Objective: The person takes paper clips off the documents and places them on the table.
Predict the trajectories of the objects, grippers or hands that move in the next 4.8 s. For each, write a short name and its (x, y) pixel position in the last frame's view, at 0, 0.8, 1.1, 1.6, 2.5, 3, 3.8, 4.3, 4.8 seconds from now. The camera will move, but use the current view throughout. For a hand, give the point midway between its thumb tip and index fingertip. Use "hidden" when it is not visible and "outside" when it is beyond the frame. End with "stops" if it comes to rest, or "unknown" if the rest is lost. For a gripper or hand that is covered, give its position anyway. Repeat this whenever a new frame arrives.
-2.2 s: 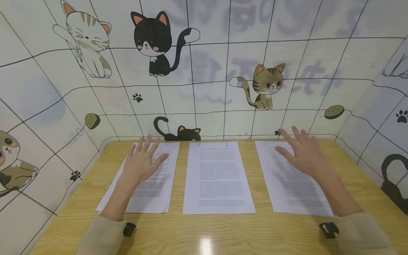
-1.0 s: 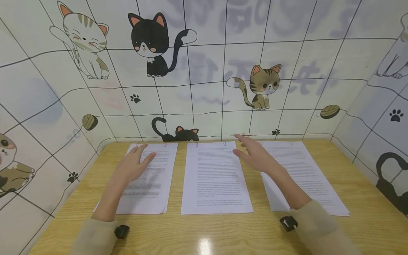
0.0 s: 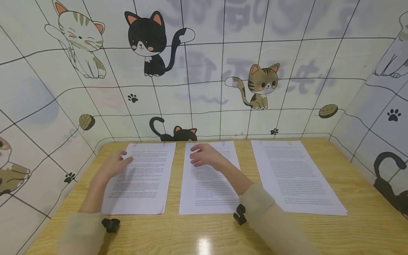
printed paper document: (140, 176) (140, 177) (141, 178) (141, 176) (142, 170) (157, 164) (198, 172) (214, 173) (222, 174)
pink paper clip: (135, 145) (134, 146) (132, 147) (133, 140) (134, 123) (141, 118) (169, 126) (184, 126) (191, 128)
pink paper clip: (163, 145) (163, 145) (163, 146) (164, 146) (170, 131) (178, 120) (210, 121) (227, 123) (235, 124)
left hand: (131, 156) (120, 167) (119, 168) (124, 161) (127, 149) (138, 149) (176, 161) (189, 162) (190, 144)
right hand: (193, 154) (176, 163) (176, 163) (174, 163) (176, 159) (189, 148) (224, 146) (240, 150) (247, 151)

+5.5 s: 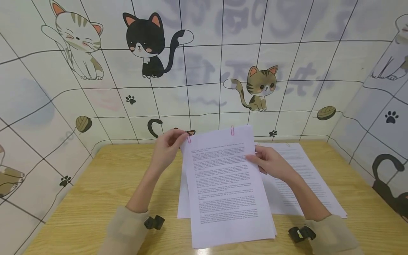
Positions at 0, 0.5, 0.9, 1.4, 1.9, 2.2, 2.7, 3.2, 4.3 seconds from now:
pink paper clip: (189, 140) (188, 141) (188, 141) (177, 137) (175, 146) (174, 153) (170, 172) (172, 196) (166, 218)
left hand: (190, 136) (190, 137) (189, 137) (179, 134) (178, 143) (177, 150) (174, 168) (176, 192) (169, 216)

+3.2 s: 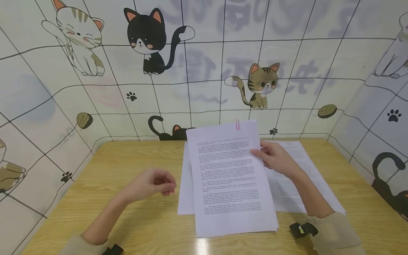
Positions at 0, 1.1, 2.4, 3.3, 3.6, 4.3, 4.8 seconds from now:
printed paper document: (229, 176) (230, 175) (226, 179) (223, 181) (223, 181) (221, 185) (222, 189)
pink paper clip: (173, 193) (167, 214) stops
pink paper clip: (238, 125) (237, 125) (235, 127) (232, 128) (231, 129) (227, 133) (224, 137)
left hand: (176, 189) (169, 212) (178, 175) (190, 150) (195, 142) (219, 130) (227, 133)
right hand: (251, 150) (251, 150) (249, 152) (247, 154) (246, 154) (243, 156) (241, 159)

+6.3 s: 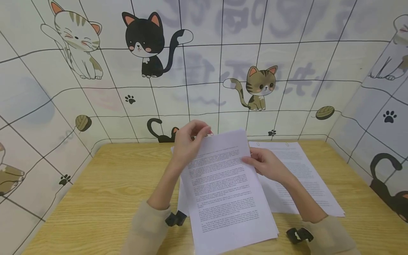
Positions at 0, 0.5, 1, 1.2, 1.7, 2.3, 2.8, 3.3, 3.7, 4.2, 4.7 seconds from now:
pink paper clip: (210, 133) (198, 138) (181, 150) (176, 156) (165, 176) (160, 197) (157, 211) stops
left hand: (212, 129) (200, 135) (184, 146) (179, 154) (170, 174) (163, 195) (161, 208) (163, 205) (172, 184) (178, 173) (182, 167)

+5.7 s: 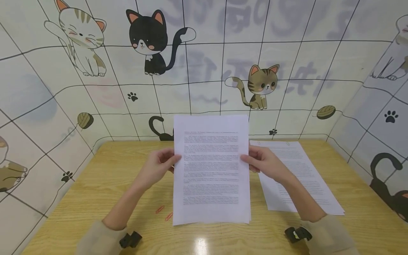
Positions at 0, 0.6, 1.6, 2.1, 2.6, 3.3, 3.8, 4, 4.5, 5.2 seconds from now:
printed paper document: (212, 169) (196, 163) (160, 148) (149, 153) (139, 159) (130, 173) stops
left hand: (184, 157) (170, 150) (135, 144) (127, 147) (119, 158) (108, 169) (103, 172) (103, 170) (111, 164) (144, 159)
right hand: (241, 156) (227, 154) (189, 157) (176, 159) (167, 164) (158, 176) (161, 177) (161, 174) (165, 164) (192, 153)

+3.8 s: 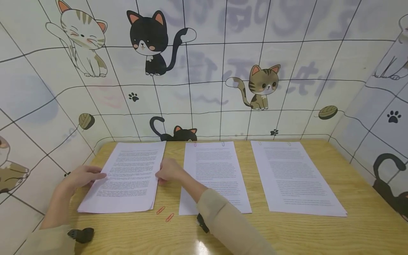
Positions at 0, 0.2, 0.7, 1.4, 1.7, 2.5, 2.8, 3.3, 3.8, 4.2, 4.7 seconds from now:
left hand: (104, 173) (104, 171) (112, 164) (145, 159) (161, 159) (183, 158) (186, 156) (187, 157) (187, 157) (190, 155) (194, 155)
right hand: (161, 178) (161, 174) (166, 165) (192, 154) (210, 150) (241, 151) (239, 154) (239, 153) (237, 152) (239, 148) (242, 147)

